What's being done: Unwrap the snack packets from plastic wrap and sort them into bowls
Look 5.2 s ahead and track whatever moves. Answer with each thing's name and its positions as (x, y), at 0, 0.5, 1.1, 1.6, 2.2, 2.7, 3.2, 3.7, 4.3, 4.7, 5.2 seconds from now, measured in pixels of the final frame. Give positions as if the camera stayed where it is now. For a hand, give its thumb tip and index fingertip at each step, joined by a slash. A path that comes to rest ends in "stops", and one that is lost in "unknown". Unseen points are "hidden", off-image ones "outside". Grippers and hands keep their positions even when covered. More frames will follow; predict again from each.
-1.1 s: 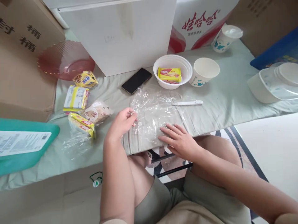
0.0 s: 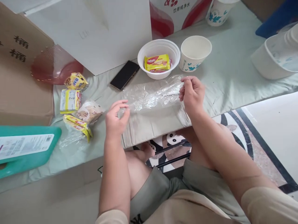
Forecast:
clear plastic wrap sheet: (154, 95) (145, 98) (148, 104) (150, 104) (148, 109) (146, 106) (147, 113) (154, 115) (155, 117) (161, 121) (159, 124)
left hand: (128, 109)/(130, 109) (114, 99)/(115, 104) (117, 110)/(115, 110) (131, 111)/(127, 107) (126, 109)/(124, 110) (125, 109)/(124, 112) (131, 109)/(128, 113) (132, 112)/(128, 115) (133, 114)/(129, 117) (138, 117)/(136, 117) (142, 119)/(139, 116)
right hand: (185, 76)/(180, 83) (175, 79)/(174, 81) (176, 87)/(177, 74) (172, 90)/(173, 82) (169, 91)/(169, 92) (168, 84)/(171, 88) (165, 94)/(167, 81) (177, 94)/(177, 95) (174, 93)/(173, 98) (180, 99)/(178, 93) (180, 114)/(179, 112)

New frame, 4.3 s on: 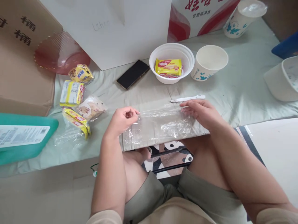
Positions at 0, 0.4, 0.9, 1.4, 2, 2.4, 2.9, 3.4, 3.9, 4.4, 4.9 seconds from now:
clear plastic wrap sheet: (161, 123) (166, 128) (163, 130) (159, 96) (161, 114) (158, 115) (164, 121) (160, 112) (154, 112) (159, 109) (157, 110)
left hand: (138, 117)/(133, 119) (143, 120)/(140, 119) (145, 123)/(143, 119) (139, 105)/(133, 106) (157, 111)/(156, 110) (154, 120)/(156, 111) (149, 112)/(150, 114) (150, 109)/(143, 104) (147, 106)/(140, 94) (147, 102)/(144, 100) (144, 108)/(142, 106)
right hand: (184, 101)/(182, 106) (189, 108)/(188, 102) (186, 123)/(186, 120) (206, 101)/(205, 98) (172, 113)/(169, 113) (168, 114)/(160, 104) (172, 108)/(173, 111) (180, 102)/(176, 98) (165, 108)/(168, 108) (166, 110)/(170, 108) (172, 106)/(171, 103)

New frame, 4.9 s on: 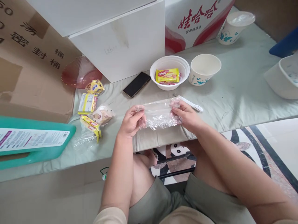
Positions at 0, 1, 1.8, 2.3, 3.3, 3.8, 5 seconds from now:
clear plastic wrap sheet: (158, 114) (165, 112) (213, 46) (212, 67) hidden hidden hidden
beige pastry packet: (102, 116) (102, 116) (102, 116) (102, 116) (102, 116) (113, 95) (118, 113)
yellow wafer packets with white label: (91, 125) (91, 125) (91, 125) (91, 125) (91, 125) (91, 125) (104, 120)
clear plastic wrap sheet: (86, 136) (86, 136) (86, 136) (86, 136) (86, 136) (86, 136) (91, 127)
left hand: (146, 112)/(145, 110) (169, 111)/(166, 105) (203, 55)/(213, 48) (220, 54)/(221, 54) unknown
right hand: (171, 109)/(170, 107) (168, 113)/(175, 113) (170, 105)/(170, 103) (174, 104)/(174, 101) (105, 119)/(103, 114) (120, 105)/(109, 91) (99, 126)/(97, 110)

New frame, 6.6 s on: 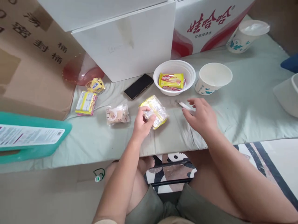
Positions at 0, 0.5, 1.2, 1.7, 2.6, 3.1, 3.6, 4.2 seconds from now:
white utility knife: (187, 107) (166, 111) (161, 110) (154, 118) (185, 104) stops
yellow wafer packets with white label: (154, 111) (155, 109) (152, 108) (142, 107) (153, 113) (162, 118) (178, 113) (171, 111)
clear plastic wrap sheet: (155, 112) (155, 109) (153, 109) (143, 107) (153, 113) (160, 116) (171, 112) (164, 110)
left hand: (156, 116)/(150, 112) (156, 113)/(154, 110) (152, 113)/(152, 113) (139, 113)/(138, 113) (146, 118)/(142, 108) (144, 115)/(145, 114) (148, 117)/(145, 108) (149, 115)/(147, 113)
right hand: (182, 111)/(184, 106) (166, 116)/(165, 117) (163, 114)/(163, 123) (155, 122)/(159, 131) (174, 115)/(169, 103) (175, 114)/(169, 115) (198, 109)/(191, 105) (186, 112)/(183, 103)

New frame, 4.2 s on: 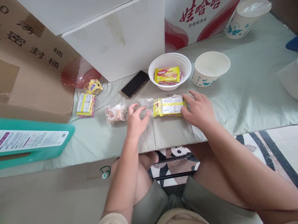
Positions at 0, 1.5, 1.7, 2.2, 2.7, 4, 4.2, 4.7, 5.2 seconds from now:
yellow wafer packets with white label: (169, 106) (162, 109) (172, 108) (176, 107) (172, 105) (181, 51) (169, 67) stops
clear plastic wrap sheet: (161, 106) (161, 106) (167, 105) (175, 106) (167, 120) (155, 123) (155, 125) (163, 126) (167, 115)
left hand: (147, 111)/(145, 109) (141, 114)/(139, 105) (142, 111)/(138, 103) (159, 109)/(157, 110) (152, 113)/(149, 113) (120, 110)/(120, 118) (120, 112)/(119, 118) (141, 110)/(139, 110) (135, 102)/(137, 105)
right hand: (183, 106)/(181, 97) (188, 98)/(183, 99) (195, 99)/(192, 99) (192, 105)/(194, 108) (173, 118)/(170, 117) (204, 42)/(203, 42) (192, 83)/(195, 74) (184, 99)/(184, 100) (196, 90)/(196, 92)

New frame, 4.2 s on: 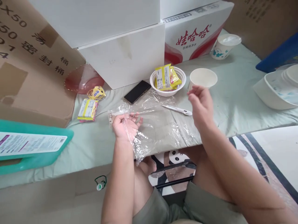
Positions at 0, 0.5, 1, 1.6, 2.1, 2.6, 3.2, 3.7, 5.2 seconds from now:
clear plastic wrap sheet: (157, 128) (165, 129) (168, 118) (167, 119) (177, 126) (178, 129) (173, 123) (175, 124) (164, 130)
left hand: (125, 115)/(124, 121) (144, 114)/(141, 115) (140, 107)/(140, 110) (137, 109)/(138, 112) (149, 119)/(147, 118) (151, 117)/(148, 116) (142, 116)/(144, 118) (151, 124)/(150, 116) (141, 94)/(137, 83)
right hand: (189, 90)/(190, 84) (182, 104)/(182, 105) (192, 97)/(192, 98) (192, 96)/(192, 96) (208, 99)/(208, 98) (196, 112)/(200, 109) (205, 105)/(206, 105) (206, 104)/(207, 98) (168, 125)/(164, 126)

